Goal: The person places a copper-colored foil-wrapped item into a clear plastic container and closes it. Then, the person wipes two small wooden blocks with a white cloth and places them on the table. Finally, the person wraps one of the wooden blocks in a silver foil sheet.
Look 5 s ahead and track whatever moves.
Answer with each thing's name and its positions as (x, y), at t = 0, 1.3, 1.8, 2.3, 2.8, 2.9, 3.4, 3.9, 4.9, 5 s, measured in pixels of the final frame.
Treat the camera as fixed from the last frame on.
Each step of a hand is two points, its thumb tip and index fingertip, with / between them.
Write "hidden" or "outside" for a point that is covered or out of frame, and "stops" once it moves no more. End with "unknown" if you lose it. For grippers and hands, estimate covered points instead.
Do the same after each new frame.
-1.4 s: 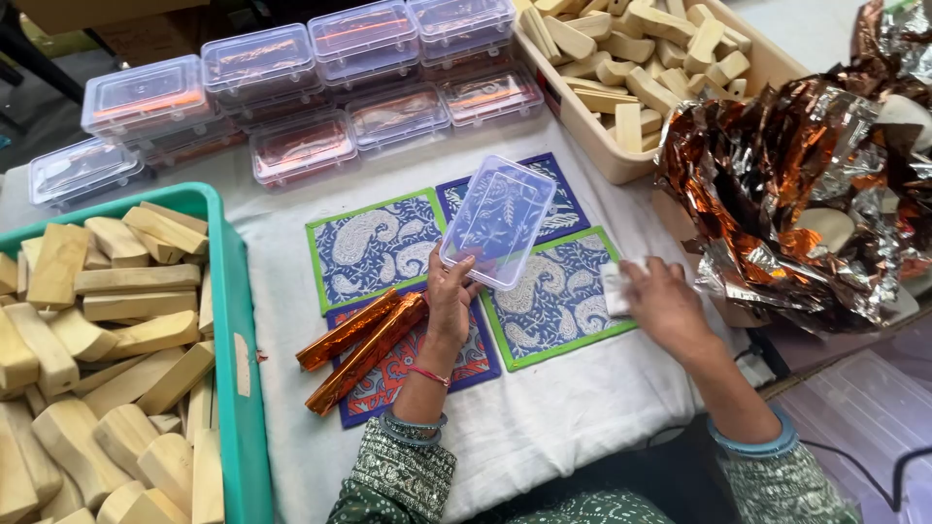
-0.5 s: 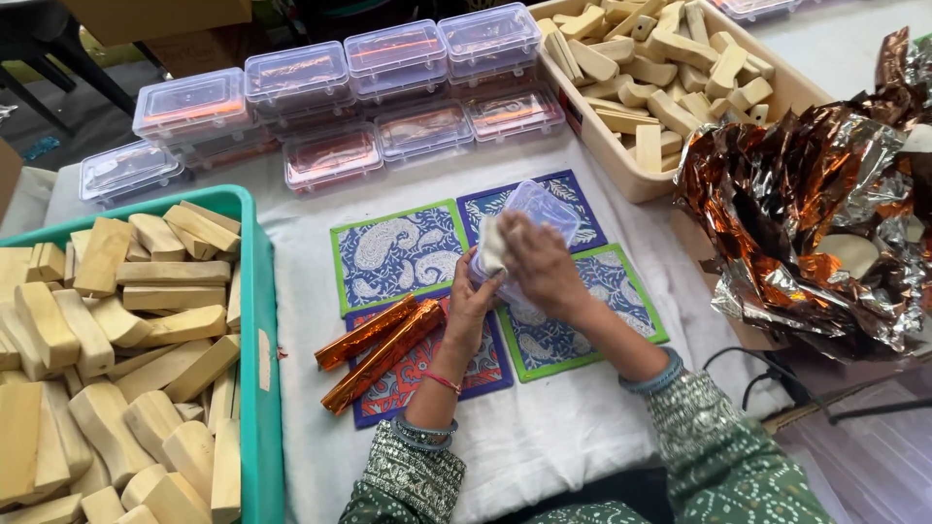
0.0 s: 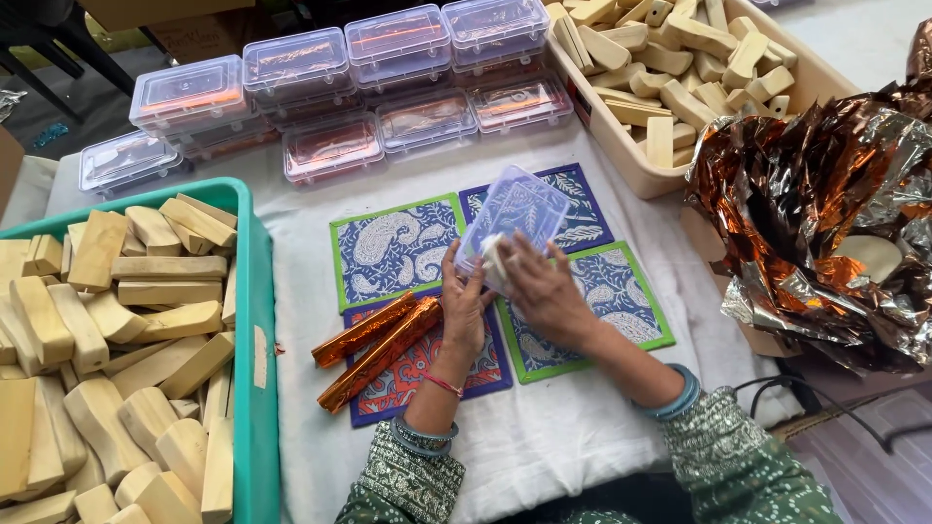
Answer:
clear plastic hinged container: (513, 226) (520, 243) (547, 252) (539, 275) (526, 262) (527, 261) (527, 277) (524, 272) (522, 266) (521, 263)
white wiping cloth: (495, 259) (672, 234) (672, 234) (672, 234) (642, 220) (643, 219) (537, 198) (551, 186) (500, 274) (481, 289)
left hand: (479, 262)/(457, 241) (514, 278)/(449, 237) (540, 308)/(477, 227) (475, 264)/(487, 272) (460, 260)/(484, 259) (461, 259)/(486, 258) (481, 261)/(495, 245) (482, 259)/(498, 244) (473, 259)/(468, 230) (472, 260)/(481, 237)
right hand: (508, 284)/(502, 243) (570, 256)/(566, 234) (614, 216)/(608, 209) (595, 219)/(591, 205) (651, 247)/(656, 222) (657, 244)/(663, 229) (531, 224)/(524, 204) (549, 221)/(540, 194) (527, 305)/(498, 287) (514, 324)/(479, 308)

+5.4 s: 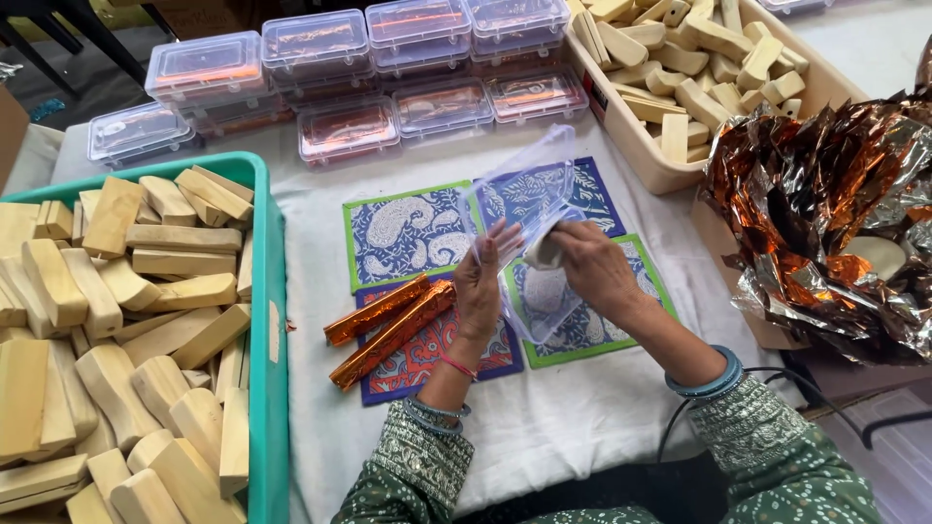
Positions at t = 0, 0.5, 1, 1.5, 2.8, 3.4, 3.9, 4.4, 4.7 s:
clear plastic hinged container: (536, 240) (549, 245) (545, 239) (550, 240) (520, 235) (548, 213) (516, 217) (496, 225) (495, 225)
white wiping cloth: (545, 249) (573, 255) (567, 239) (560, 223) (528, 305) (618, 296) (690, 289) stops
left hand: (490, 244)/(507, 224) (514, 254)/(523, 233) (504, 250)/(514, 226) (511, 253)/(518, 233) (480, 250)/(484, 221) (500, 253)/(511, 230) (487, 254)/(463, 227) (522, 304)/(503, 263) (522, 301)/(502, 258)
right hand: (564, 259)/(550, 244) (570, 274)/(583, 260) (528, 285)/(523, 269) (567, 239)/(564, 228) (548, 318)/(544, 315) (587, 236)/(597, 217) (566, 209)/(570, 214) (539, 212)/(548, 213) (530, 206)/(537, 189)

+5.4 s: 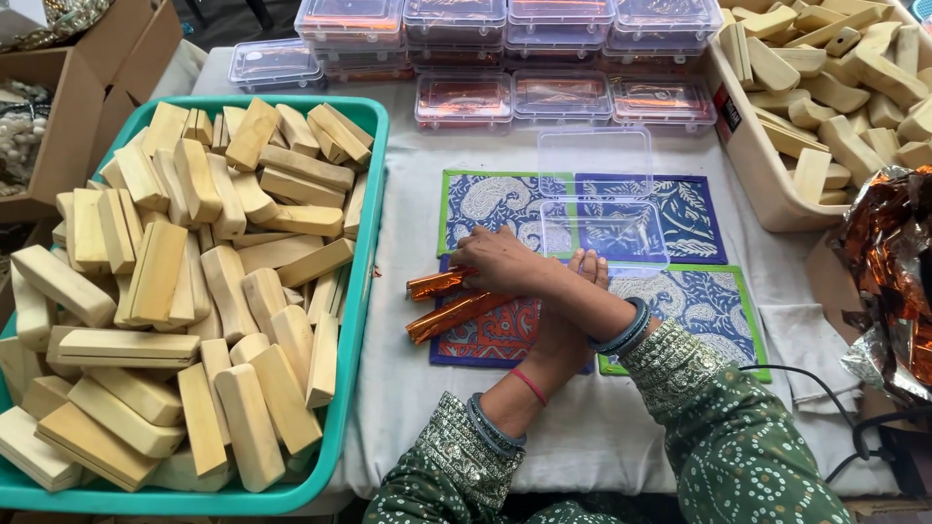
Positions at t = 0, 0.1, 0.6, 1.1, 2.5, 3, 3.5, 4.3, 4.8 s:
shorter copper foil-wrapped stick: (449, 281) (448, 280) (499, 239) (593, 225) stops
longer copper foil-wrapped stick: (459, 311) (459, 311) (459, 311) (459, 311) (459, 311) (467, 308) (467, 310) (588, 230) (585, 237)
right hand: (463, 287)/(458, 271) (466, 285)/(458, 269) (512, 249)/(501, 229) (602, 235)/(596, 216) (620, 237)/(617, 214) (508, 294)/(491, 275) (490, 301)/(488, 297) (616, 242)/(608, 219) (618, 252)/(616, 236)

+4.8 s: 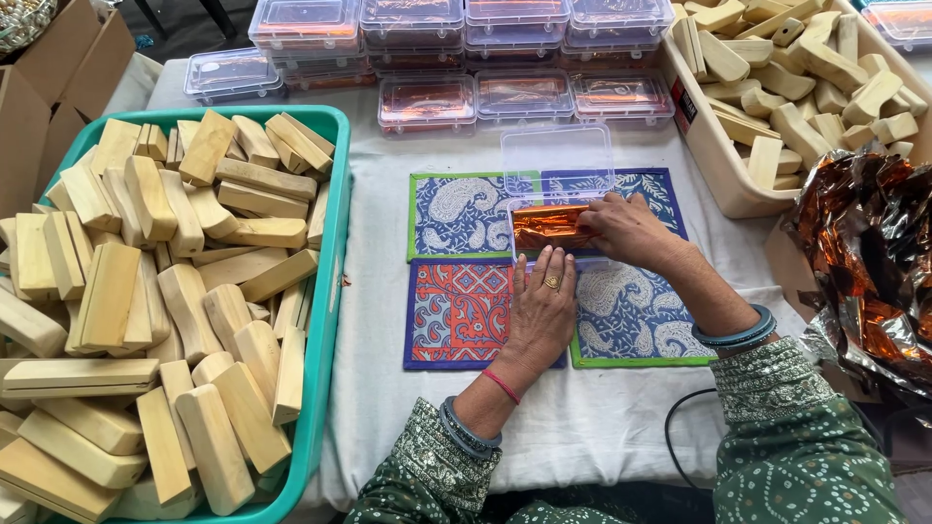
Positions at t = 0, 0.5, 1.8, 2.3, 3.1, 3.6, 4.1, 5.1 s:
left hand: (568, 298)/(568, 257) (575, 302)/(569, 256) (558, 266)/(532, 220) (528, 247)/(528, 239) (538, 247)/(525, 257) (534, 242)/(519, 255) (526, 247)/(515, 245) (515, 249)/(516, 227)
right hand: (588, 244)/(585, 229) (590, 249)/(582, 233) (590, 247)/(585, 235) (580, 245)/(572, 238) (621, 238)/(616, 225) (613, 243)/(607, 228) (606, 248)/(602, 229) (609, 176)/(618, 161)

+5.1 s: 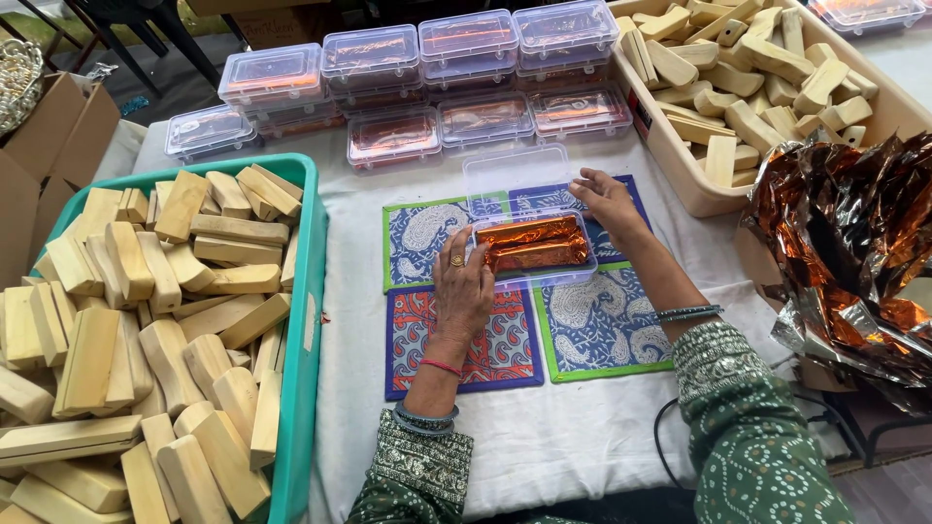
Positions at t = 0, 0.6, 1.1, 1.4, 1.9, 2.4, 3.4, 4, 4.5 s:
clear plastic hinged container: (532, 240) (533, 242) (537, 240) (537, 241) (535, 241) (533, 243) (530, 223) (385, 114) (252, 117)
shorter copper foil-wrapped stick: (527, 231) (527, 231) (527, 231) (527, 231) (527, 231) (526, 231) (525, 207) (383, 102) (250, 114)
longer copper foil-wrapped stick: (534, 256) (534, 256) (534, 256) (534, 256) (534, 256) (531, 250) (527, 228) (384, 124) (251, 126)
left hand: (487, 268)/(486, 247) (464, 241)/(481, 232) (497, 259)/(486, 240) (521, 292)/(498, 242) (516, 290)/(496, 243) (483, 255)/(462, 231) (503, 254)/(502, 255) (373, 129)/(377, 148) (247, 112)/(207, 149)
right hand: (572, 186)/(582, 169) (585, 224)/(582, 223) (581, 231)/(582, 216) (581, 233)/(582, 218) (586, 227)/(587, 208) (577, 225)/(581, 219) (583, 220)/(584, 199) (579, 232)/(577, 215) (572, 245)/(571, 228)

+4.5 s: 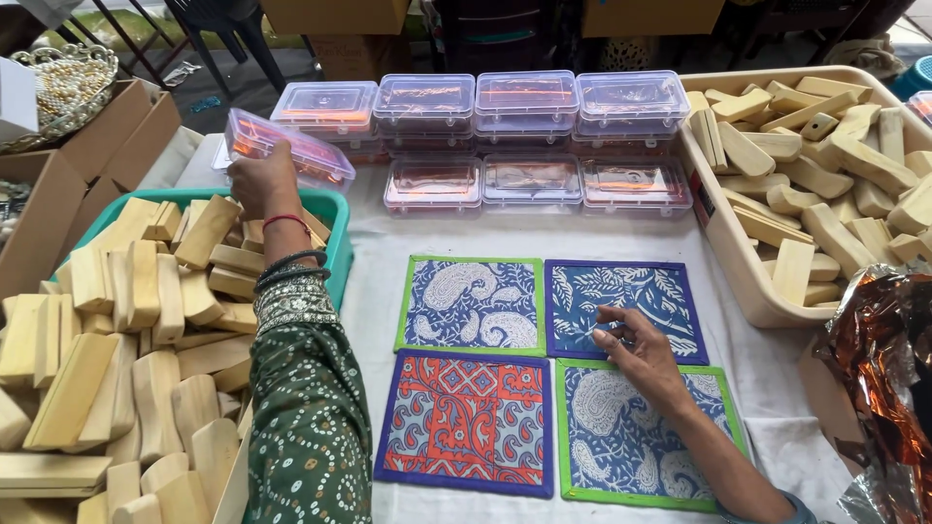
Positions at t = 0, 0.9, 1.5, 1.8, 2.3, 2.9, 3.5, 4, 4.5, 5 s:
clear plastic hinged container: (291, 150) (315, 162) (332, 182) (339, 181) (348, 176) stops
white wiping cloth: (794, 451) (794, 451) (794, 451) (794, 451) (794, 451) (794, 451) (794, 451) (794, 451) outside (805, 523)
shorter copper foil-wrapped stick: (293, 143) (316, 153) hidden hidden hidden hidden hidden hidden hidden hidden
longer copper foil-wrapped stick: (290, 156) (315, 167) hidden hidden hidden hidden hidden hidden hidden hidden
left hand: (288, 143)/(243, 173) (319, 171)/(251, 164) (310, 179)/(293, 192) (320, 176)/(280, 180) (337, 180)/(322, 168) (480, 201)/(472, 181) (565, 409)/(570, 363) (550, 415)/(551, 371) (541, 425)/(539, 385) (291, 281)/(298, 259)
right hand: (598, 334)/(600, 312) (588, 345)/(589, 323) (587, 349)/(587, 327) (592, 350)/(594, 327) (591, 350)/(591, 330) (591, 344)/(590, 329) (597, 391)/(604, 362) (709, 464)/(700, 431) (787, 471)/(783, 439) (766, 437)/(772, 429)

